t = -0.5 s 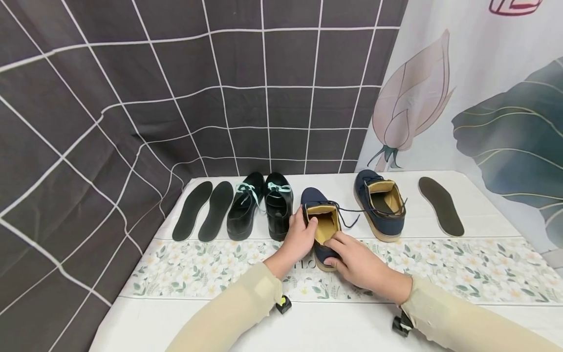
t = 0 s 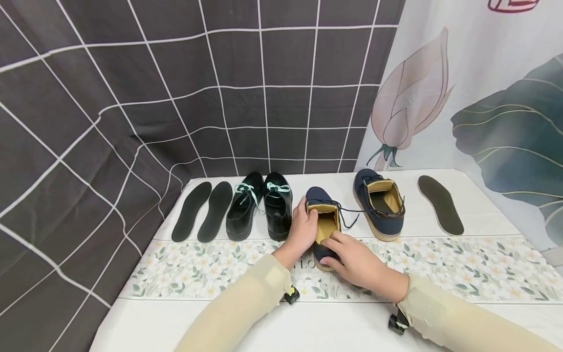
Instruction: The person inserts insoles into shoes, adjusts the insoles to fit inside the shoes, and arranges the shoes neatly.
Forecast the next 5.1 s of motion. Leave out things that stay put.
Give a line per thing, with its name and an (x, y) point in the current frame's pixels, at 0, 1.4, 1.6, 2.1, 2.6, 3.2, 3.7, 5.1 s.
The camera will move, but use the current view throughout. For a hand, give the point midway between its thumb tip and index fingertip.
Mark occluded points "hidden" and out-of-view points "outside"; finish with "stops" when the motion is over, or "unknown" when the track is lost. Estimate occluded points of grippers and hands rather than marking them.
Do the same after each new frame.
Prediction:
dark olive insole: (442, 204) (442, 204) (442, 204) (442, 204) (442, 204) (441, 203) (442, 203) (449, 222)
right hand: (324, 255) (354, 235) (354, 239) (359, 241) (403, 214) (453, 210) (453, 211) (452, 224)

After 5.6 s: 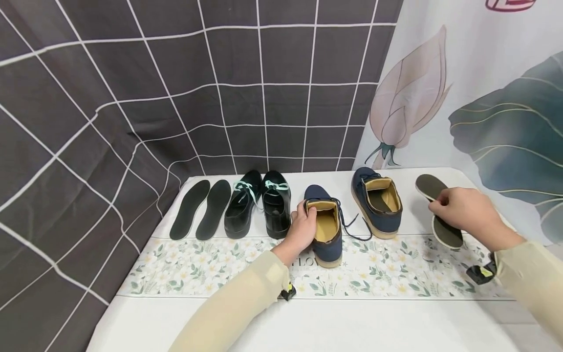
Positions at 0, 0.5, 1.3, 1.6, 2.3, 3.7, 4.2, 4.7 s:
dark olive insole: (441, 210) (410, 228) (346, 253) (337, 245) (328, 237) (325, 228) (324, 226) (322, 221)
right hand: (443, 209) (409, 223) (346, 247) (339, 241) (328, 234) (333, 246) (331, 239) (327, 233)

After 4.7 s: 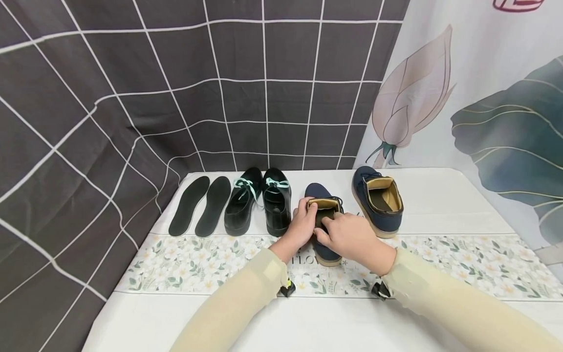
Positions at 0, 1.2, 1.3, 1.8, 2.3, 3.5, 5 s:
navy shoe with tan lining: (324, 220) (324, 222) (323, 222) (324, 222) (323, 222) (324, 218) (377, 193)
dark olive insole: (324, 220) (324, 225) (323, 225) (324, 225) (323, 223) (328, 222) (391, 203)
right hand: (328, 232) (327, 248) (326, 247) (326, 250) (323, 248) (331, 252) (407, 247)

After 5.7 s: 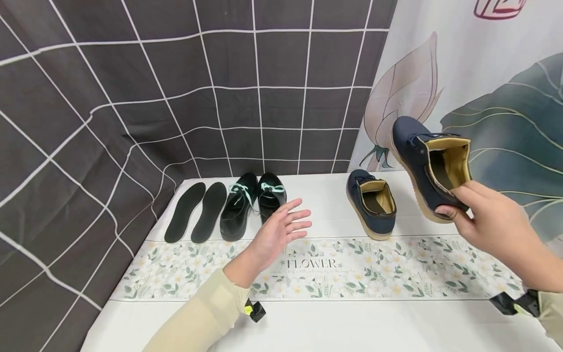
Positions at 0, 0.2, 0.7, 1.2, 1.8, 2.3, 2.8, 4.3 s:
navy shoe with tan lining: (432, 168) (434, 172) (414, 192) (407, 200) stops
dark olive insole: (442, 175) (442, 177) (419, 191) (409, 199) stops
left hand: (300, 204) (297, 206) (291, 209) (287, 209) (283, 213) (281, 218) (281, 222) (270, 233)
right hand: (452, 210) (445, 206) (427, 217) (416, 222) (418, 223) (416, 222) (415, 222) (338, 218)

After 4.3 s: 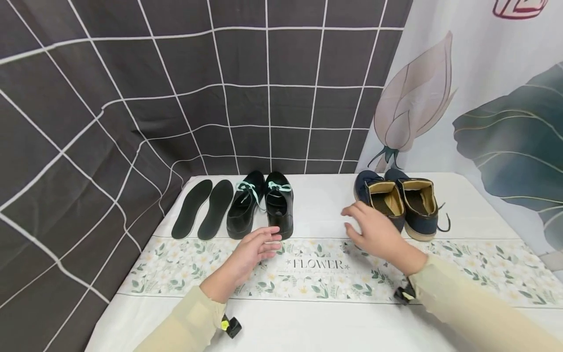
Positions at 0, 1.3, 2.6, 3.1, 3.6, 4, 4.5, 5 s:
black shoe with mint laces: (279, 205) (283, 209) (305, 224) stops
left hand: (277, 233) (268, 235) (289, 228) (306, 225) (305, 225) (304, 220) (303, 215) (304, 214)
right hand: (347, 219) (287, 235) (309, 257) (310, 259) (310, 259) (309, 258) (309, 246) (314, 211)

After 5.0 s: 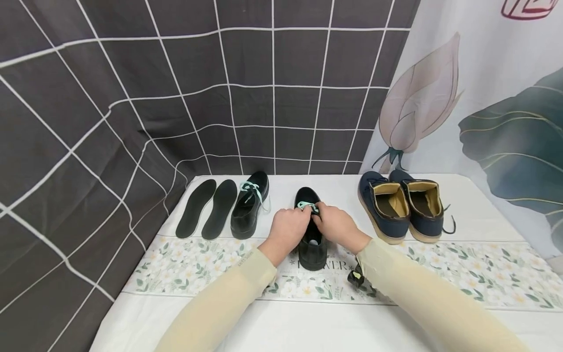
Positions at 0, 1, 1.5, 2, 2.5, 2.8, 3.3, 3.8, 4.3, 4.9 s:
left hand: (308, 215) (305, 214) (302, 215) (266, 206) (236, 193) (229, 196) (229, 204) (229, 209) stops

